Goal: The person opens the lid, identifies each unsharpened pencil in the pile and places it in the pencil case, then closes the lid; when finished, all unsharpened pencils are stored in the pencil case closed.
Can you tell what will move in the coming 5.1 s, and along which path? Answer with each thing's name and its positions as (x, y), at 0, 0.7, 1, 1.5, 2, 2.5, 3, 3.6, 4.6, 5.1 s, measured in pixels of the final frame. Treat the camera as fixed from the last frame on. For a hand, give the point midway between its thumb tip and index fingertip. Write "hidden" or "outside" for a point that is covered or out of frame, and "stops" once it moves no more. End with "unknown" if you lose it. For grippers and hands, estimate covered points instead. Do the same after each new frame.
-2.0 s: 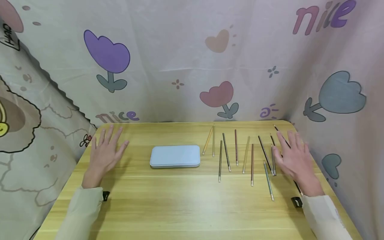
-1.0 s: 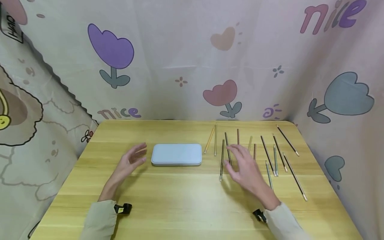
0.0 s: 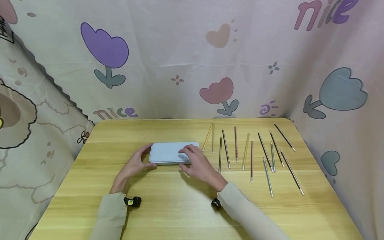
light blue pencil case: (174, 153) (175, 153) (175, 153) (176, 153) (174, 153) (176, 151) (176, 146) stops
right hand: (175, 161) (173, 160) (174, 161) (177, 161) (176, 158) (180, 138) (193, 125) (194, 124) (195, 125) (204, 125)

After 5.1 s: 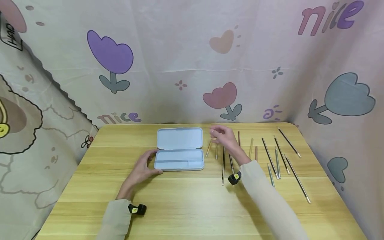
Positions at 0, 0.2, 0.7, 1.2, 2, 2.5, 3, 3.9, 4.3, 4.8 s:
red pencil: (256, 155) (256, 155) (256, 155) (256, 155) (257, 167) (258, 168) (259, 164) (234, 160) (222, 157) (209, 157)
right hand: (207, 130) (213, 133) (231, 143) (248, 157) (253, 173) (254, 173) (258, 171) (239, 165) (228, 162) (216, 157)

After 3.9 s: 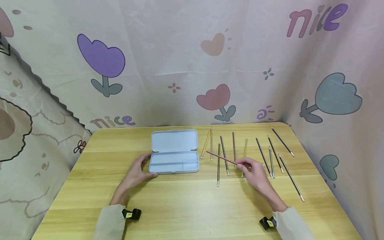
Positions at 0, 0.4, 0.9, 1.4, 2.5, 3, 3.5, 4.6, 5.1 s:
red pencil: (227, 160) (215, 157) (203, 158) (193, 159) (176, 160) stops
right hand: (234, 166) (223, 162) (211, 158) (200, 160) (185, 160) (183, 160) (189, 156) (234, 155) (254, 150)

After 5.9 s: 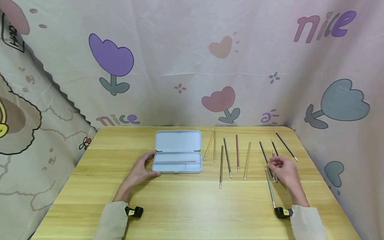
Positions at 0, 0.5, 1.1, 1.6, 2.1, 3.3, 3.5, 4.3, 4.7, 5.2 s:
dark blue pencil: (268, 162) (266, 162) (265, 156) (250, 153) (232, 152) (183, 154) (180, 157) stops
right hand: (268, 164) (266, 167) (266, 161) (252, 159) (236, 161) (189, 155) (184, 157) (190, 156) (208, 155) (233, 159)

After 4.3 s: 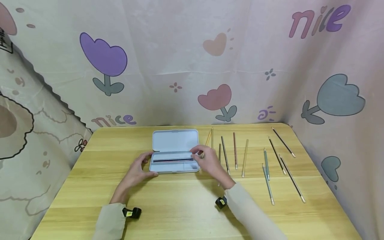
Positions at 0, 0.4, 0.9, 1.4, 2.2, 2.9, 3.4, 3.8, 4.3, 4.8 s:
yellow pencil: (245, 158) (245, 158) (245, 158) (245, 158) (244, 157) (238, 152) (222, 153) (205, 152) (186, 151) (176, 156)
right hand: (187, 155) (205, 154) (230, 157) (242, 162) (245, 166) (240, 161) (228, 161) (213, 157) (194, 153) (182, 155)

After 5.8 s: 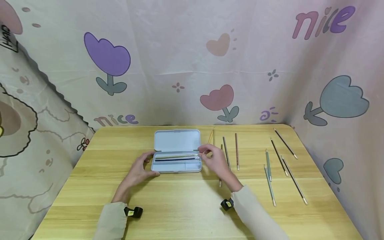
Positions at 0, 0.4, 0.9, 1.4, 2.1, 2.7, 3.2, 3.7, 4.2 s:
red pencil: (237, 151) (237, 151) (237, 151) (237, 150) (235, 150) (228, 146) (206, 149) (189, 150) (178, 156)
right hand: (195, 153) (212, 156) (232, 155) (234, 159) (238, 161) (231, 158) (213, 158) (199, 155) (187, 156)

